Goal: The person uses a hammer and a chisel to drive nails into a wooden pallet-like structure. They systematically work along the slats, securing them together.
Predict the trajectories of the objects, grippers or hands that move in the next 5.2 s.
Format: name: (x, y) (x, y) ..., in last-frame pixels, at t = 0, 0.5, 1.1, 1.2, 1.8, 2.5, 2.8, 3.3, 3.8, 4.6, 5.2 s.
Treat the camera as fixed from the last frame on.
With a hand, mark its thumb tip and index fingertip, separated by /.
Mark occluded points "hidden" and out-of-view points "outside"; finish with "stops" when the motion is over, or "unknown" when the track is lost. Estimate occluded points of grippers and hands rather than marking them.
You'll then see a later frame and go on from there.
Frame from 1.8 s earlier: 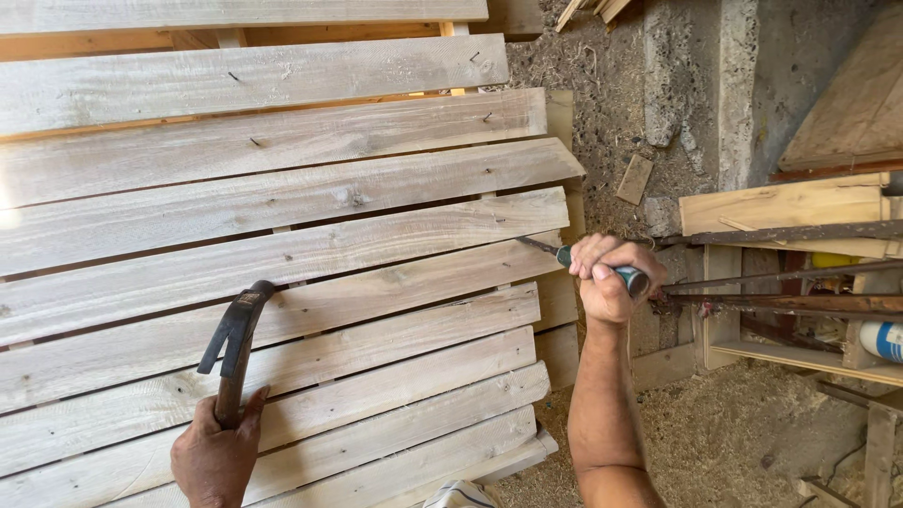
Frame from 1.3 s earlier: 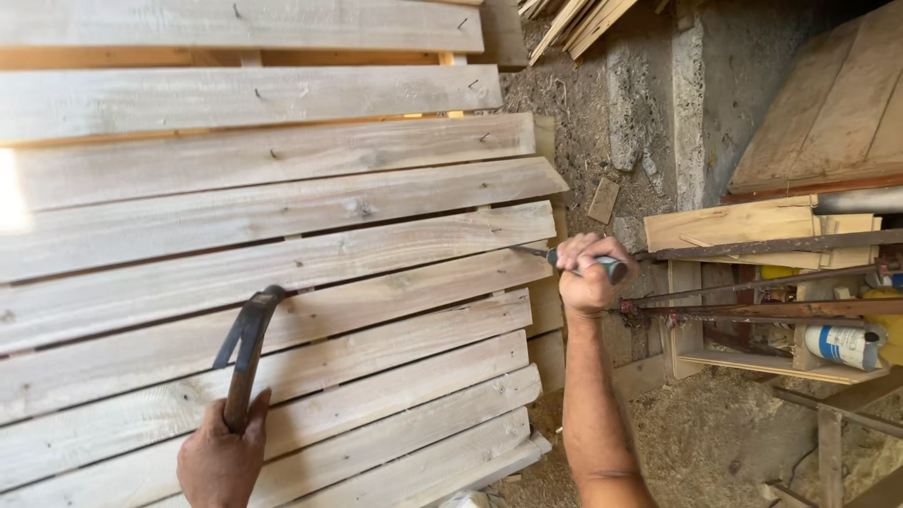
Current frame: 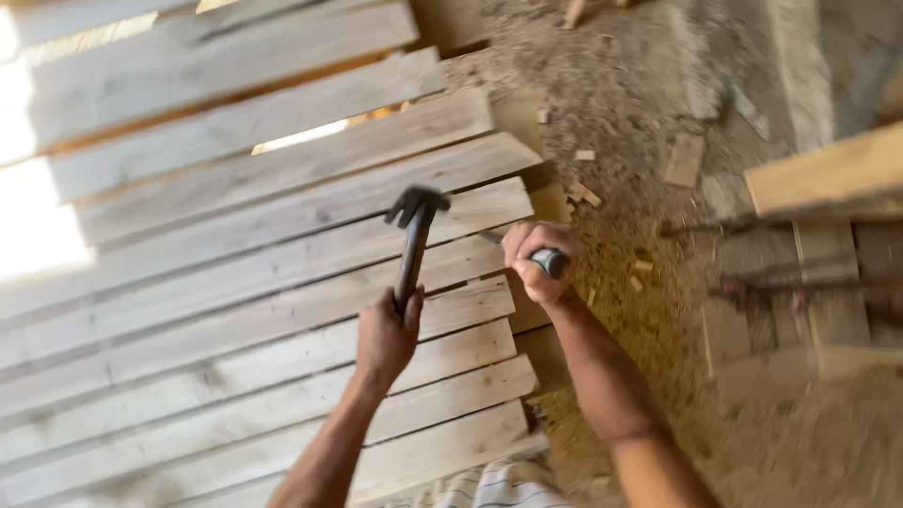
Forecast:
claw hammer with wooden handle: (413, 251) (388, 272) (428, 270) (424, 285) (393, 280) (410, 306) (429, 384) (441, 303) (460, 312) (360, 480) outside
chisel with green and black handle: (526, 251) (516, 241) (535, 204) (532, 215) (528, 220) (531, 235) (537, 233) (551, 232) (544, 239) (301, 459) outside
left hand: (424, 300)/(411, 318) (406, 298)/(394, 289) (418, 311)/(405, 306) (416, 295)/(401, 290) (391, 309)/(374, 323) (418, 339)/(403, 357) (448, 360)/(429, 357) (452, 349)/(443, 361) (465, 357)/(450, 360) outside outside
right hand: (511, 271)/(518, 270) (514, 264)/(518, 259) (545, 199)/(545, 210) (546, 190)/(545, 204) (536, 213)/(539, 223) (525, 242)/(533, 242) (528, 239)/(537, 241) (537, 239)/(541, 240) (536, 228)/(542, 231) (516, 315)/(521, 324) outside

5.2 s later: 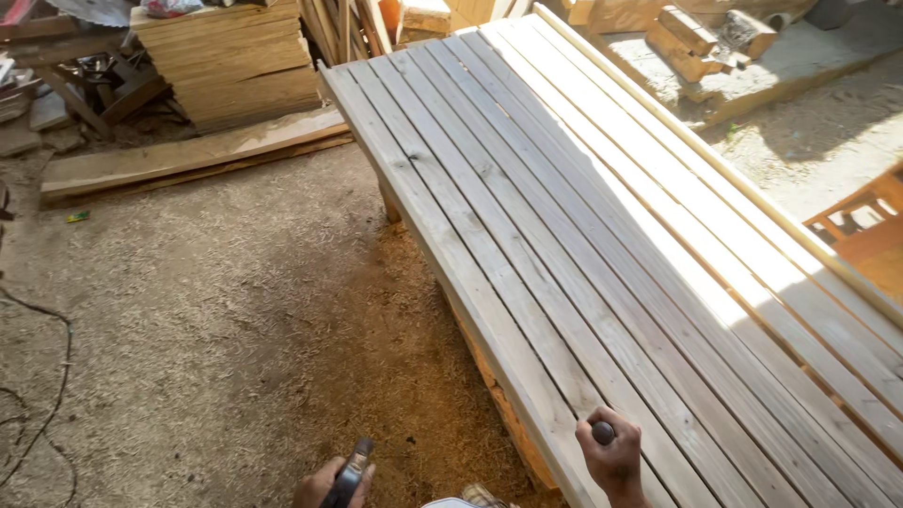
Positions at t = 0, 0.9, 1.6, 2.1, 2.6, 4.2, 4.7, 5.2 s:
claw hammer with wooden handle: (348, 477) hidden (171, 90) hidden hidden (523, 21) stops
chisel with green and black handle: (602, 430) (443, 147) (415, 125) (388, 91) (382, 98) hidden hidden (405, 10)
left hand: (370, 474)/(358, 475) (228, 294)/(223, 304) (196, 84)/(190, 90) (288, 11)/(282, 14) (366, 0)/(364, 2) (519, 14)/(522, 22) stops
right hand: (584, 424)/(593, 435) (410, 137)/(417, 125) (400, 126)/(409, 136) (377, 85)/(399, 96) (376, 91)/(397, 103) unknown

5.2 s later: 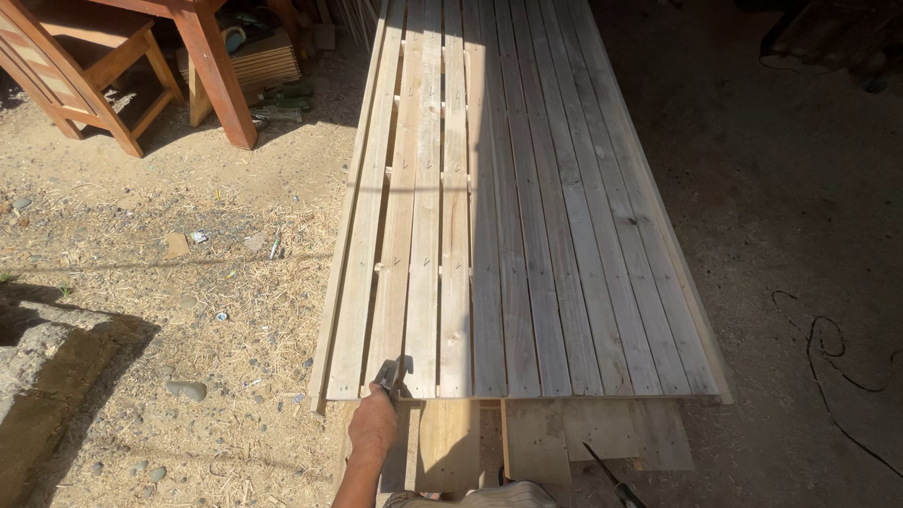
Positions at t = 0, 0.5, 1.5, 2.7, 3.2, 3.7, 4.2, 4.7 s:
claw hammer with wooden handle: (384, 381) (389, 381) (390, 391) (385, 380) (441, 330) (469, 273) (485, 261) (468, 261)
chisel with green and black handle: (618, 484) (615, 461) (528, 356) (501, 337) (499, 332) (499, 335) (498, 333) (503, 342)
left hand: (393, 390)/(376, 391) (390, 395)/(378, 395) (404, 388)/(393, 408) (402, 382)/(389, 395) (458, 345)/(448, 351) (493, 264)/(490, 265) (491, 271)/(483, 276) (473, 287)/(462, 294)
right hand: (604, 495)/(599, 491) (614, 493)/(610, 496) (521, 366)/(519, 372) (489, 342)/(488, 348) (484, 339)/(483, 345) (486, 341)/(486, 348) (485, 343)/(486, 350) (490, 348)/(492, 353)

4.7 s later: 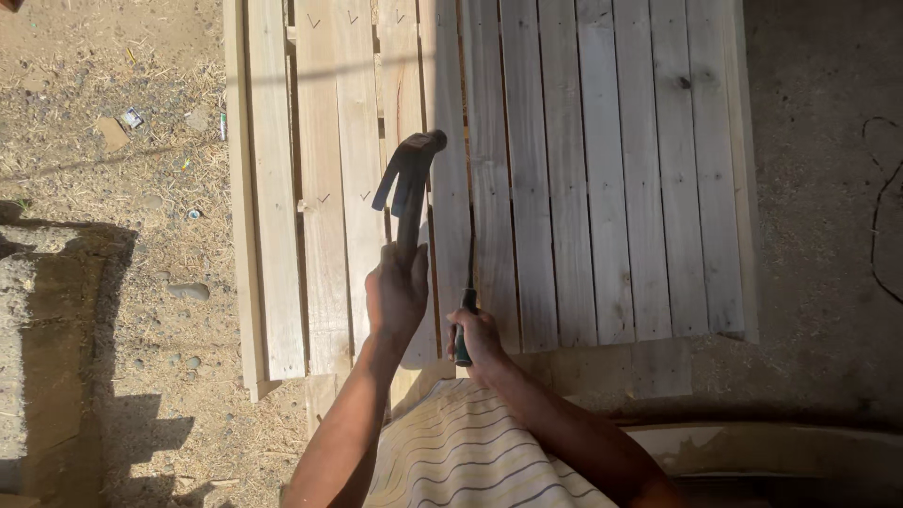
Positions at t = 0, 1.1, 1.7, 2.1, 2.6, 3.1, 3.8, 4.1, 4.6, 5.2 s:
claw hammer with wooden handle: (411, 205) (324, 352) (324, 346) (326, 344) (330, 346) (330, 345) (335, 323) (353, 240) (386, 207) (380, 210)
chisel with green and black handle: (468, 299) (409, 317) (400, 288) (416, 290) (420, 300) (419, 287) (451, 284) (452, 275) (451, 249) (445, 276)
left hand: (419, 246)/(406, 253) (333, 381)/(318, 366) (332, 378)/(323, 372) (329, 378)/(317, 374) (339, 378)/(331, 383) (340, 380)/(328, 378) (343, 352)/(330, 341) (357, 293)/(348, 273) (386, 241)/(376, 238) (382, 249)/(368, 258)
right hand: (451, 309)/(454, 314) (404, 344)/(411, 350) (391, 301)/(392, 306) (406, 303)/(406, 313) (412, 319)/(417, 327) (414, 315)/(426, 328) (451, 308)/(473, 307) (451, 295)/(474, 294) (451, 291)/(470, 297) (446, 291)/(466, 299)

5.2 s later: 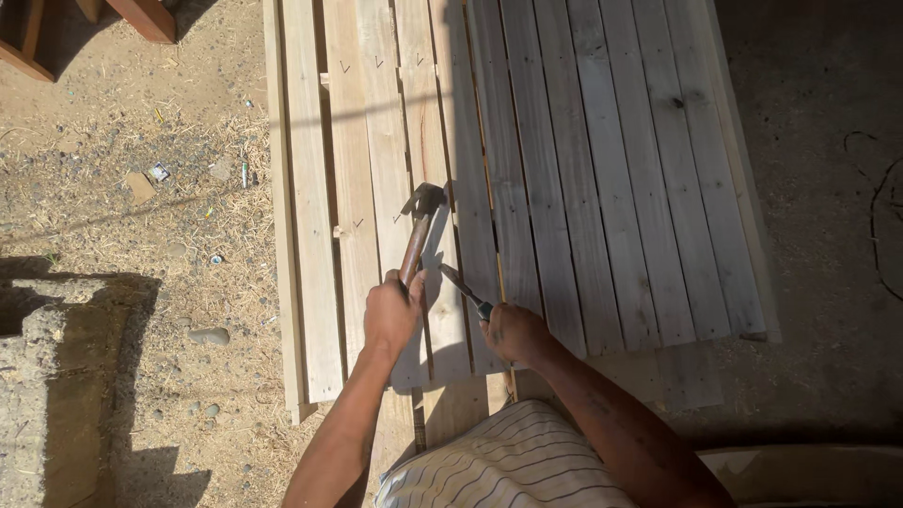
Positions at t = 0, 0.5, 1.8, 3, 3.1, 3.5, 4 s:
claw hammer with wooden handle: (416, 243) (386, 296) (372, 335) (352, 325) (354, 319) (341, 344) (377, 345)
chisel with green and black handle: (478, 303) (464, 317) (398, 294) (397, 302) (387, 301) (379, 298) (502, 242)
left hand: (420, 279)/(406, 290) (395, 328)/(376, 301) (386, 364)/(360, 337) (367, 348)/(341, 328) (370, 352)/(345, 335) (360, 377)/(331, 356) (375, 394)/(348, 370)
right hand: (481, 318)/(499, 325) (472, 325)/(494, 347) (430, 309)/(429, 279) (423, 313)/(434, 297) (417, 313)/(426, 326) (407, 294)/(401, 314) (513, 267)/(530, 258)

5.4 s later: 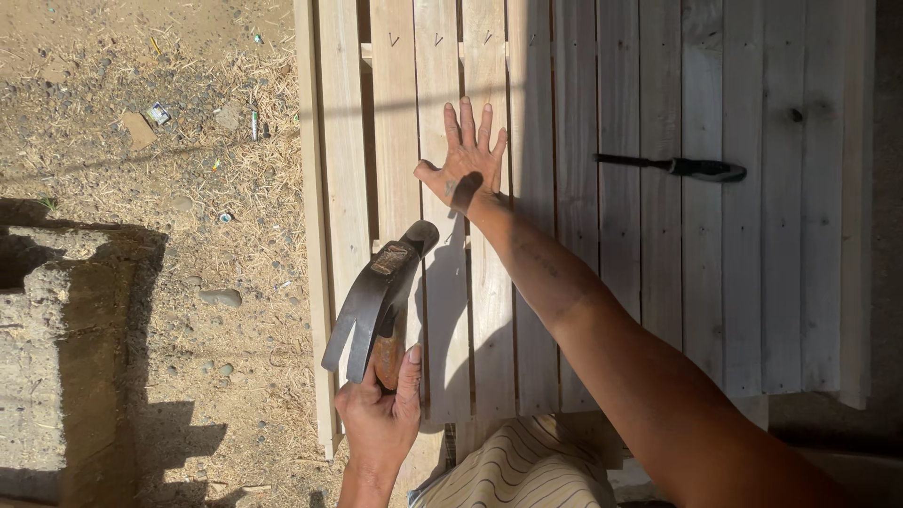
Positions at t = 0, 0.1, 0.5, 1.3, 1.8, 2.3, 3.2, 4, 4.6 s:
claw hammer with wooden handle: (384, 322) (377, 326) (375, 327) (416, 347) (428, 270) (423, 310) (344, 458) (330, 443) (320, 395)
chisel with green and black handle: (672, 167) (672, 167) (672, 167) (672, 167) (672, 167) (702, 144) (417, 416) (398, 405) (394, 401)
left hand: (410, 354)/(400, 345) (406, 355)/(394, 350) (403, 363)/(395, 363) (443, 342)/(424, 339) (426, 311)/(412, 306) (421, 333)/(407, 337) (374, 502)/(374, 502) (361, 487)/(363, 492) (344, 449)/(342, 461)
right hand: (423, 171)/(454, 107) (423, 169)/(455, 105) (426, 169)/(452, 108) (424, 178)/(456, 119) (476, 130)/(472, 91) (683, 152)/(687, 112) (409, 379)/(420, 360) (397, 373)/(414, 343) (394, 379)/(414, 342)

